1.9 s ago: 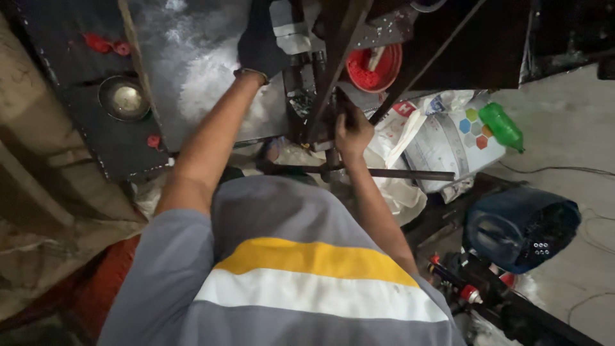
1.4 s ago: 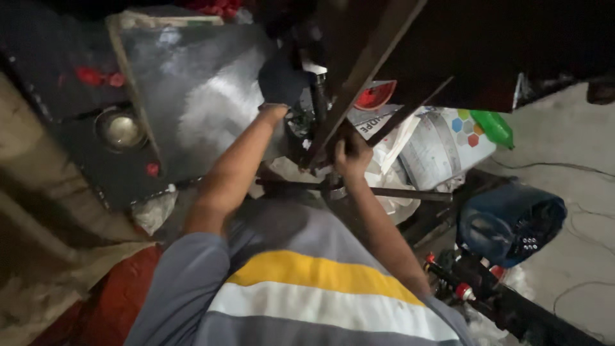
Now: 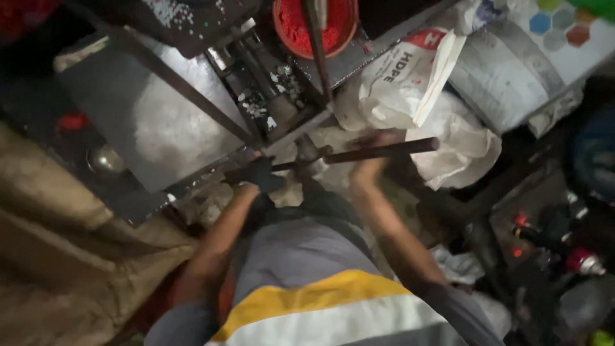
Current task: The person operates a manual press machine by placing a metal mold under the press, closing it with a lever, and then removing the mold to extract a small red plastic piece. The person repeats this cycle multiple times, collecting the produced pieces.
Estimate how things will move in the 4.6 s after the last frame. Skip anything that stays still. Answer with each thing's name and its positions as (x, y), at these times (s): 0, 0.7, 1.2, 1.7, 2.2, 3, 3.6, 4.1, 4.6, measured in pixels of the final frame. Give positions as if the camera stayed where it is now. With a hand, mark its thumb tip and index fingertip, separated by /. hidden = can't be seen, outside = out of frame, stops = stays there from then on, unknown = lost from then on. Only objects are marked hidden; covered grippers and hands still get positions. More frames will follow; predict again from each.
steel clamp screw crossbar handle: (322, 161) (324, 154) (321, 172) (346, 166) stops
left hand: (282, 179)/(274, 159) (262, 210)/(256, 199) (236, 136)/(229, 121) (254, 102)/(264, 106) (261, 103)/(268, 105) (265, 102)/(276, 107) (270, 103)/(279, 108) (274, 103)/(284, 110) (270, 98)/(279, 103)
right hand: (386, 137)/(369, 129) (405, 72)/(423, 80) (436, 46)/(440, 44) outside outside outside outside outside outside

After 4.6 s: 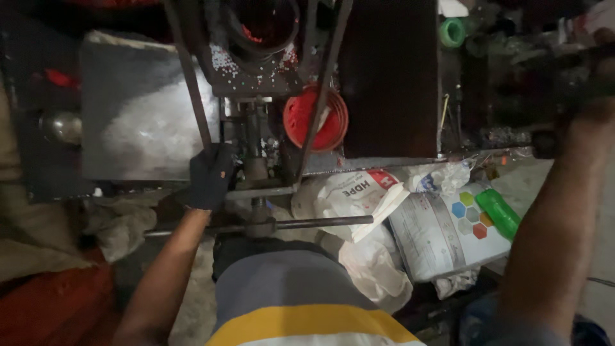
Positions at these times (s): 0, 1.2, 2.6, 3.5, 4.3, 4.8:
metal mold half with guide pins: (248, 98) (248, 98) (248, 98) hidden (122, 119) (89, 126)
metal mold cavity block: (248, 107) (248, 107) (248, 107) hidden (132, 136) (103, 141)
dark metal press lever: (588, 86) (526, 98) hidden hidden hidden hidden
left hand: (227, 149)/(232, 156) (194, 230)/(199, 206) (135, 163)/(145, 164) (195, 120)/(188, 90) (142, 151)/(109, 112) (136, 152)/(73, 118)
right hand: (600, 59)/(591, 41) (561, 164)/(571, 162) (146, 221)/(160, 223) (243, 113)/(246, 111) (239, 113)/(244, 109) (285, 112)/(287, 111)

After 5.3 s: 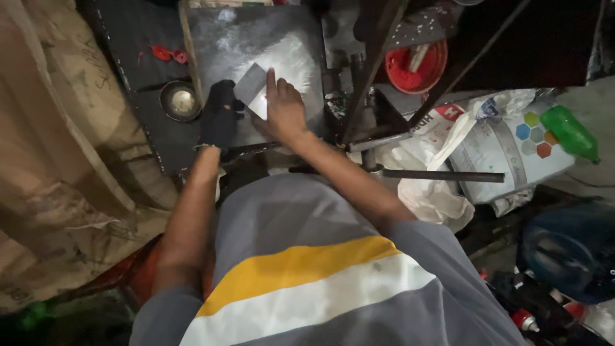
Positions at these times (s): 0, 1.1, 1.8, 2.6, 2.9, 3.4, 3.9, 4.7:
metal mold half with guide pins: (251, 85) (273, 85) (258, 82) (237, 86) (237, 86) (237, 86) (237, 86) (256, 84)
metal mold cavity block: (265, 103) (284, 99) (275, 105) (282, 120) (280, 121) (280, 121) (280, 121) (278, 105)
left hand: (228, 88)/(235, 87) (287, 108)/(261, 77) (259, 54)/(246, 59) (287, 150)/(263, 126) (287, 138)/(266, 118) (264, 141)/(255, 124) (213, 108)/(209, 100) (250, 60)/(248, 47)
right hand: (254, 118)/(273, 65) (276, 116)/(293, 76) (269, 124)/(288, 84) (295, 124)/(298, 115) (286, 129)/(290, 119) (289, 119)/(289, 116) (268, 77)/(269, 70) (269, 120)/(293, 80)

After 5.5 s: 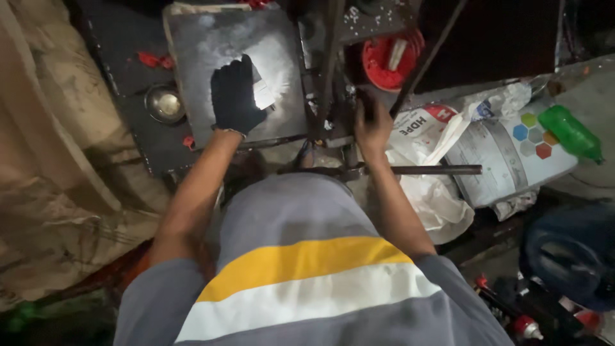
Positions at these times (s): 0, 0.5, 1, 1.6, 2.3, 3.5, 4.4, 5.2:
metal mold half with guide pins: (252, 77) (270, 52) (298, 15) (322, 27) (344, 43) stops
metal mold cavity block: (262, 94) (279, 69) (306, 34) (327, 38) (344, 51) stops
steel clamp screw crossbar handle: (359, 171) (359, 171) (359, 171) (359, 171) (336, 179) (346, 168) (362, 171) (362, 171)
left hand: (266, 104)/(244, 57) (285, 93)/(250, 40) (313, 50)/(292, 10) (328, 52)/(318, 27) (258, 165)/(257, 158) (267, 199)/(259, 188) (317, 94)/(320, 98) (322, 93)/(320, 93)
right hand: (359, 102)/(366, 93) (361, 103)/(364, 92) (355, 102)/(358, 97) (358, 103)/(362, 97) (340, 151)/(329, 155) (429, 128)/(440, 137) outside outside

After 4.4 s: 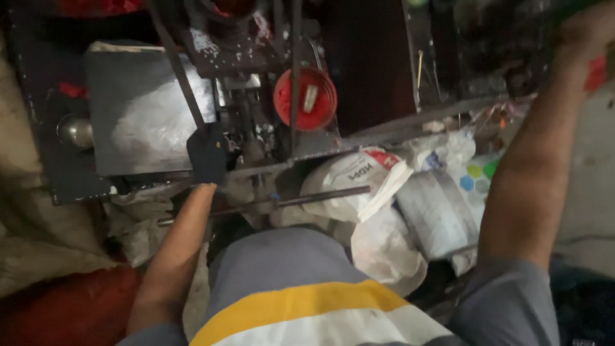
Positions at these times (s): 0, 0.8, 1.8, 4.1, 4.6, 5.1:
steel clamp screw crossbar handle: (265, 205) (265, 205) (265, 205) (264, 202) (283, 212) (277, 214)
dark metal press lever: (572, 19) (551, 7) (551, 29) (496, 27) hidden hidden
left hand: (219, 127)/(224, 131) (218, 125)/(220, 126) (217, 123)/(222, 125) (193, 212)/(187, 208) (209, 221)/(204, 220) (200, 220)/(198, 217)
right hand: outside outside (537, 16)/(545, 12) (476, 149)/(495, 134) (397, 182)/(387, 198) (152, 264)/(155, 255)

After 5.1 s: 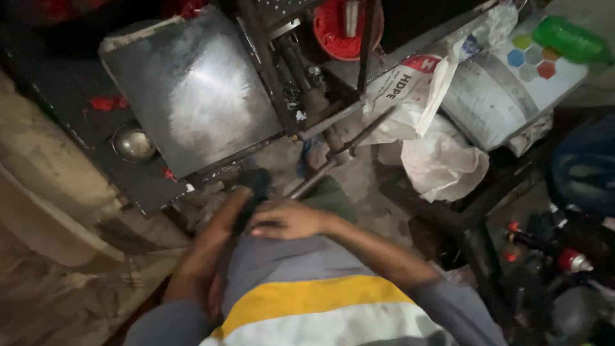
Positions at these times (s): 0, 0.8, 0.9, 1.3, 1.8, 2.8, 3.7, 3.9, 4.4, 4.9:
metal mold half with guide pins: (280, 25) (280, 25) (260, 41) (237, 52) (206, 67) (124, 122) (111, 115) (136, 125) (157, 122) (154, 118)
metal mold cavity block: (284, 32) (284, 32) (265, 50) (245, 64) (219, 84) (148, 128) (137, 131) (152, 134) (172, 129) (170, 125)
left hand: (269, 183)/(265, 181) (241, 98)/(234, 82) (238, 80)/(226, 63) (228, 84)/(213, 60) (214, 105)/(170, 69) (171, 129)/(142, 121) (178, 119)/(147, 95) (194, 129)/(151, 98) (203, 125)/(163, 103) (200, 124)/(162, 100)
right hand: (267, 233)/(263, 226) (290, 47)/(288, 44) (285, 31)/(282, 29) (273, 37)/(272, 44) (276, 38)/(280, 33) (266, 104)/(267, 100) (198, 147)/(194, 88) (209, 132)/(210, 89) (213, 138)/(214, 92) (214, 134)/(211, 85)

